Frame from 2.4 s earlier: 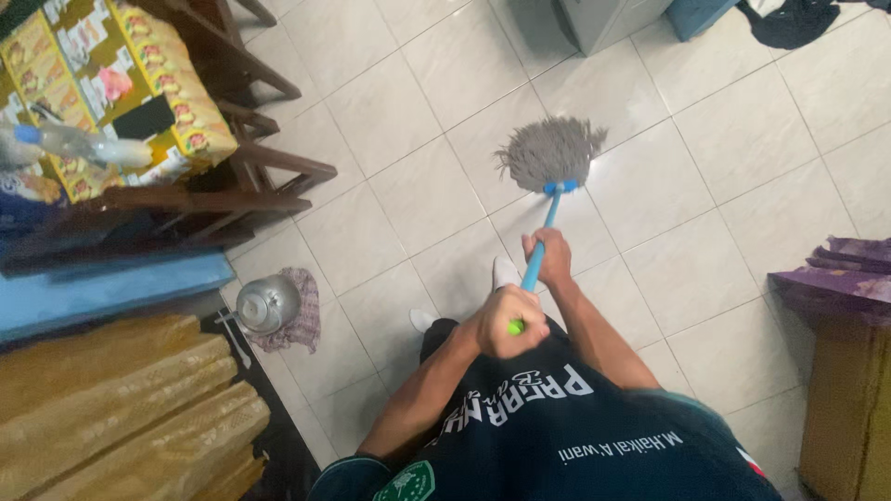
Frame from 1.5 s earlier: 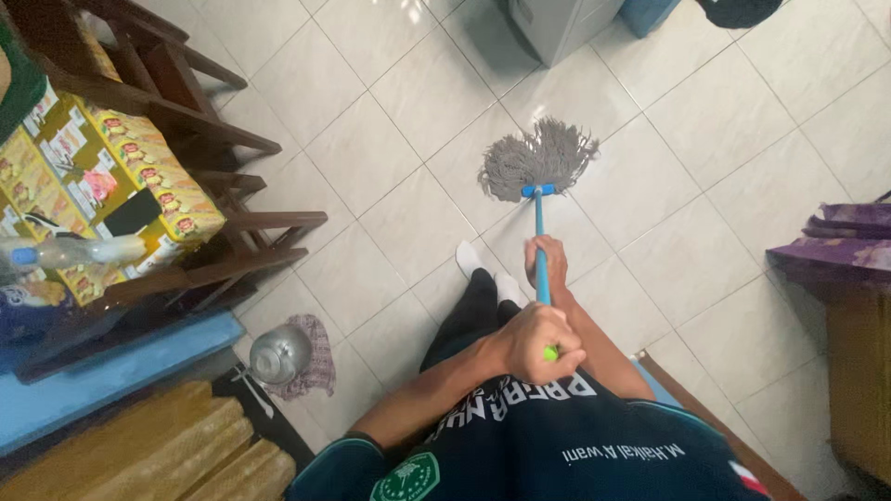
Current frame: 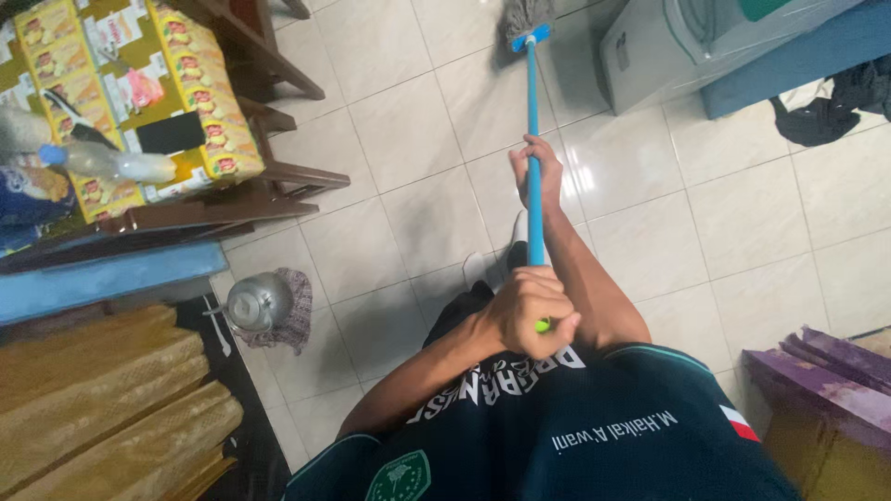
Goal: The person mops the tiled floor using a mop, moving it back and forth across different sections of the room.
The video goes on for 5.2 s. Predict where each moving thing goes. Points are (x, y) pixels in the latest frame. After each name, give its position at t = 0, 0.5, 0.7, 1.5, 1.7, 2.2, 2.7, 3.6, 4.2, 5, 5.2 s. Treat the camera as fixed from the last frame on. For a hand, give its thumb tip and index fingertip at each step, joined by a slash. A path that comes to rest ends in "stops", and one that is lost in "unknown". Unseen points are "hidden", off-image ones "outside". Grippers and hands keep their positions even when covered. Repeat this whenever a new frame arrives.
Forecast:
string mop with blue handle: (533, 122) (553, 136) (558, 112) (566, 74) (558, 78) (538, 9) (507, 25) outside outside outside outside
left hand: (571, 317)/(545, 329) (626, 272)/(594, 279) (625, 241)/(603, 252) (644, 178)/(625, 198) (635, 190)/(606, 210) (584, 110)/(561, 129) (551, 112)/(523, 130) outside outside outside outside
right hand: (513, 153)/(522, 156) (540, 179)/(539, 179) (541, 161)/(541, 160) (545, 130)/(547, 131) (536, 132)/(542, 137) (520, 82)/(525, 83) (504, 86)/(507, 94) outside outside outside outside

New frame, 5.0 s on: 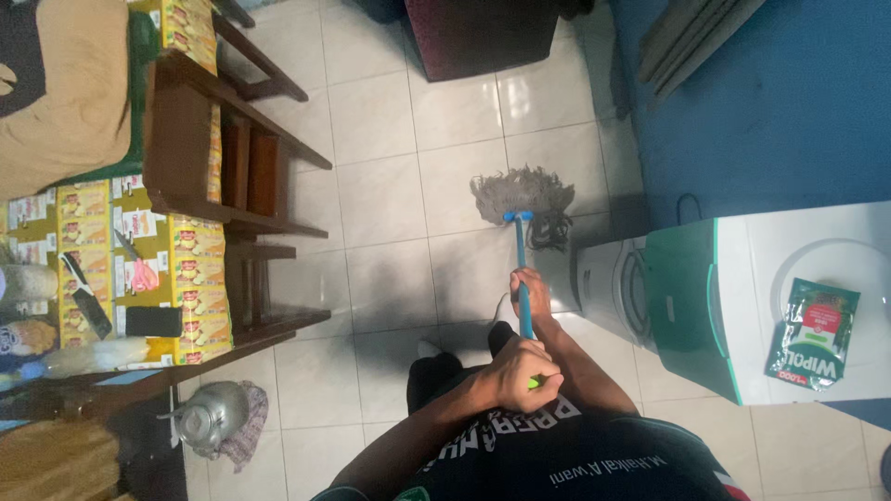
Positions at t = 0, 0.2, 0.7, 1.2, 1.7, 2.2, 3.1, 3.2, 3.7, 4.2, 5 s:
string mop with blue handle: (521, 252) (515, 252) (484, 327) (462, 385) (492, 408) (536, 466) outside outside outside outside outside
left hand: (557, 380)/(534, 390) (545, 378)/(527, 392) (489, 482)/(471, 483) outside outside outside outside outside outside outside outside
right hand: (512, 274)/(513, 280) (503, 278)/(508, 279) (480, 332)/(484, 338) (463, 385)/(468, 389) (481, 404)/(491, 404) (527, 452)/(529, 452) (529, 470)/(522, 463) (528, 478)/(516, 472) outside outside outside

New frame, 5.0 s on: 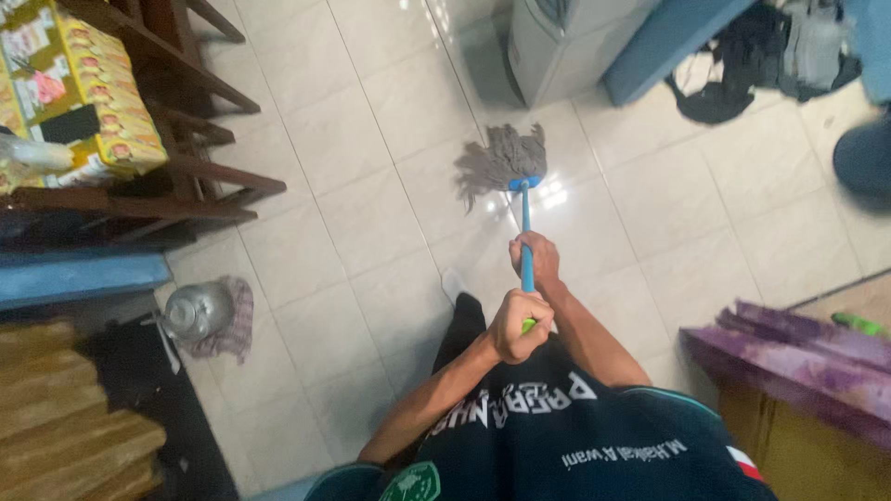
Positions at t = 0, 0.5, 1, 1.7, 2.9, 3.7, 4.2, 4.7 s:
string mop with blue handle: (526, 220) (619, 234) (633, 284) (621, 327) (669, 334) (696, 378) (677, 354) (644, 338)
left hand: (545, 326)/(531, 333) (622, 356)/(607, 353) (676, 424)/(659, 425) (671, 468)/(652, 471) (679, 492)/(667, 487) outside outside outside
right hand: (513, 239)/(521, 235) (588, 249)/(592, 249) (603, 293)/(608, 292) (590, 328)/(595, 330) (624, 336)/(629, 334) (645, 377)/(647, 384) (629, 358)/(637, 365) (611, 350)/(614, 343)

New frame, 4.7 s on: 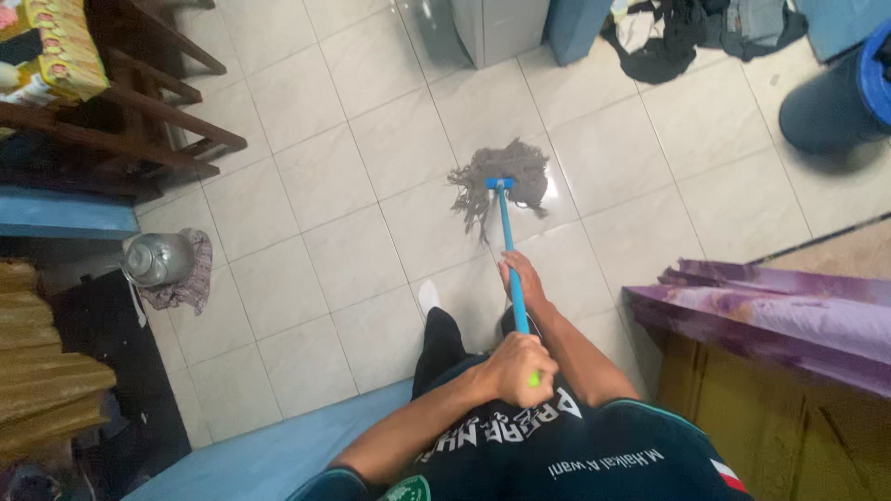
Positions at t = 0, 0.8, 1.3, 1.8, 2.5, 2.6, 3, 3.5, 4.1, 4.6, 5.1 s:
string mop with blue handle: (507, 232) (458, 236) (428, 247) (389, 239) (387, 205) (390, 215) (410, 273) (402, 246) (404, 244) (406, 254) (408, 265)
left hand: (547, 381)/(532, 382) (530, 361)/(515, 366) (485, 372)/(472, 375) (413, 371)/(405, 379) (447, 379)/(433, 380) (453, 374)/(436, 379) (462, 406)/(447, 411) (455, 364)/(447, 372) (454, 365)/(441, 370) (457, 383)/(445, 389) (446, 387)/(433, 391)
right hand: (500, 265)/(503, 259) (469, 264)/(475, 259) (446, 273)/(450, 269) (410, 268)/(414, 268) (419, 229)/(419, 232) (415, 244)/(417, 248) (436, 295)/(436, 293) (418, 274)/(425, 271) (425, 272)/(428, 264) (428, 280)/(429, 279) (425, 286)/(430, 290)

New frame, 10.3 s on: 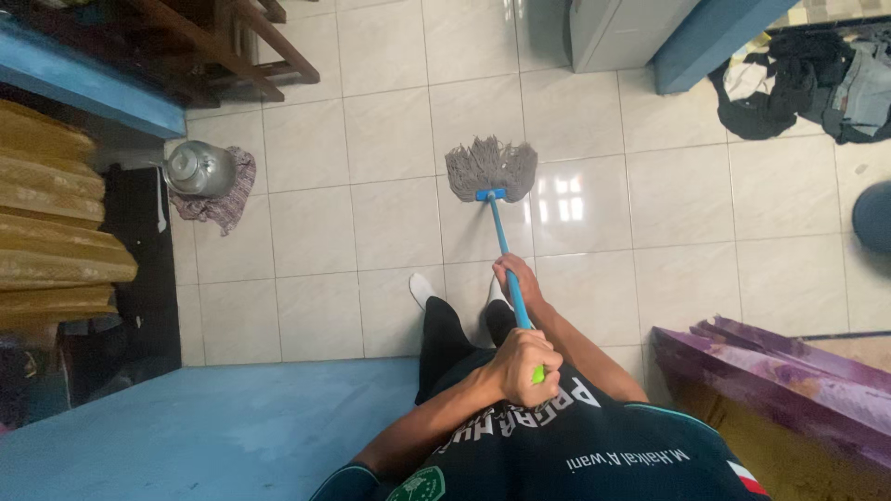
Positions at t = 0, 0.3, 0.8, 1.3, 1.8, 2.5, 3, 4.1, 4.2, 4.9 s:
string mop with blue handle: (501, 238) (498, 249) (498, 237) (498, 247) (495, 249) (493, 236) (488, 191) (414, 177) (404, 192) (445, 241)
left hand: (551, 377)/(533, 379) (548, 375)/(528, 381) (548, 370)/(529, 374) (546, 369)/(531, 372) (549, 372)/(532, 379) (555, 372)/(536, 373) (531, 322)/(520, 323) (339, 253)/(329, 261) (320, 270)/(309, 271) (334, 296)/(326, 292)
right hand: (495, 267)/(498, 269) (493, 273)/(501, 274) (489, 268)/(498, 275) (492, 267)/(497, 273) (489, 275)/(494, 278) (492, 262)/(495, 266) (483, 226)/(486, 226) (412, 202)/(418, 211) (403, 221)/(408, 229) (435, 256)/(441, 261)

